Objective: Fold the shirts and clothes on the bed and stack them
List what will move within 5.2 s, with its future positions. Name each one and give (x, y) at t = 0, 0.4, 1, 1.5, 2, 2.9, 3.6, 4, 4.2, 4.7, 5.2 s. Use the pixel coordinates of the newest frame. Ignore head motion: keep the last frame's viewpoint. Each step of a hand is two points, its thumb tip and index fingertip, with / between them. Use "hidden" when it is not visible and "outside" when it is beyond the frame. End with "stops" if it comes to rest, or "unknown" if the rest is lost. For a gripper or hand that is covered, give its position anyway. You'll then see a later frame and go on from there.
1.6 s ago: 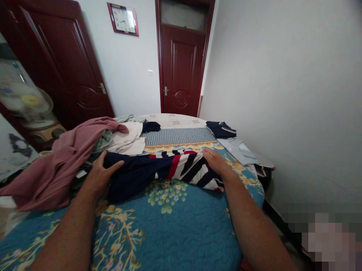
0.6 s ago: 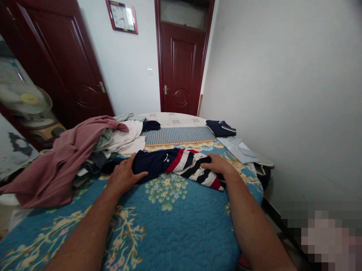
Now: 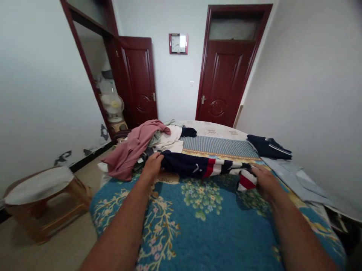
navy shirt with red and white stripes: (201, 166) (177, 170) (145, 138) (147, 135) stops
light grey pinstriped shirt: (297, 179) (297, 179) (297, 179) (297, 179) (292, 173) (230, 175) (217, 188) (217, 188) (215, 184) (202, 183) (200, 188)
right hand: (245, 170)/(241, 169) (210, 146)/(210, 144) (189, 157)/(186, 154) (245, 171)/(242, 166) (291, 180)/(291, 180) (219, 172)/(217, 174) (233, 173)/(233, 174) (226, 175)/(228, 177) (224, 163)/(212, 166) (214, 175)/(207, 173) (205, 182)/(201, 183)

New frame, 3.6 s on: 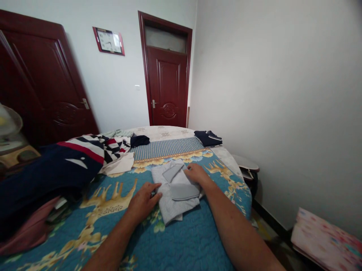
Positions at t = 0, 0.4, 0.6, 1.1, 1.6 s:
light grey pinstriped shirt: (176, 190) (176, 191) (172, 188) (159, 193) (156, 201)
left hand: (161, 193)/(162, 185) (161, 191)/(160, 186) (155, 182)/(157, 182) (127, 176)/(141, 179) (141, 188)/(143, 186)
right hand: (186, 171)/(187, 172) (179, 176)/(182, 177) (173, 167)/(164, 173) (167, 181)/(161, 181) (159, 193)/(155, 196)

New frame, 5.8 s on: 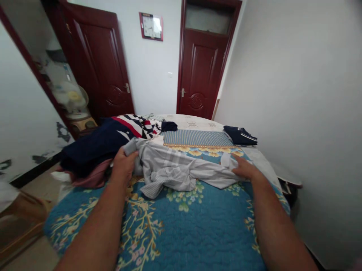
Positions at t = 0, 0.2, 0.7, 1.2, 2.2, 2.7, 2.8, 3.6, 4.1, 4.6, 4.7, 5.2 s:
light grey pinstriped shirt: (178, 168) (187, 170) (196, 171) (187, 166) (180, 166) (130, 134) (127, 139) (115, 136) stops
navy polo shirt with white trim: (240, 135) (240, 135) (240, 135) (240, 135) (240, 135) (240, 135) (240, 135) (240, 135) (240, 135) (238, 135) (231, 138) (196, 158)
left hand: (139, 151)/(135, 145) (137, 157)/(140, 153) (153, 184)/(159, 170) (134, 157)/(136, 154) (131, 151)/(129, 146) (83, 140)/(75, 139) (87, 146)/(77, 147) (147, 150)/(148, 145) (156, 157)/(156, 157) (157, 158)/(158, 157) (158, 157)/(158, 157) (164, 159)/(166, 156)
right hand: (234, 170)/(231, 155) (231, 168)/(229, 164) (231, 170)/(232, 168) (230, 162)/(233, 153) unknown

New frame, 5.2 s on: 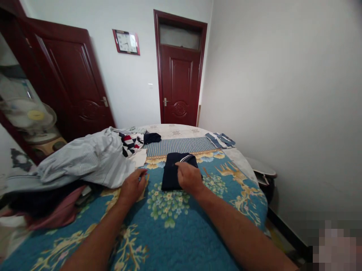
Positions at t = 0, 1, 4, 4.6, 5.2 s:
navy polo shirt with white trim: (178, 169) (175, 171) stops
left hand: (146, 175)/(148, 171) (160, 170)/(162, 171) unknown
right hand: (181, 169)/(177, 164) (159, 186)/(153, 183) (193, 170)/(191, 170) (176, 178)/(172, 171) (186, 152)/(186, 152)

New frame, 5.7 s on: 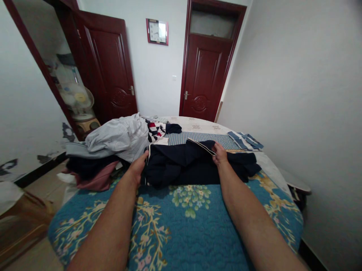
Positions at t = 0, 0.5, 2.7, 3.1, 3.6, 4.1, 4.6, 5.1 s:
navy polo shirt with white trim: (195, 163) (192, 164) (191, 161) (193, 156) (195, 151) (168, 169) (121, 130) (121, 131)
left hand: (152, 151)/(155, 153) (149, 153)/(148, 153) (141, 151)/(136, 144) unknown
right hand: (212, 144)/(211, 143) (206, 153)/(204, 153) (257, 158)/(255, 156) unknown

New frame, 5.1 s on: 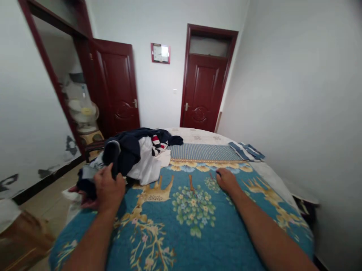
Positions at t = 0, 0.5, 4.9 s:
blue and white wide-striped shirt: (247, 151) (247, 151) (199, 177)
left hand: (121, 172)/(114, 165) (155, 179)/(150, 181) (181, 176)/(180, 169)
right hand: (219, 176)/(217, 173) (237, 168)/(238, 165) (217, 173)/(215, 168)

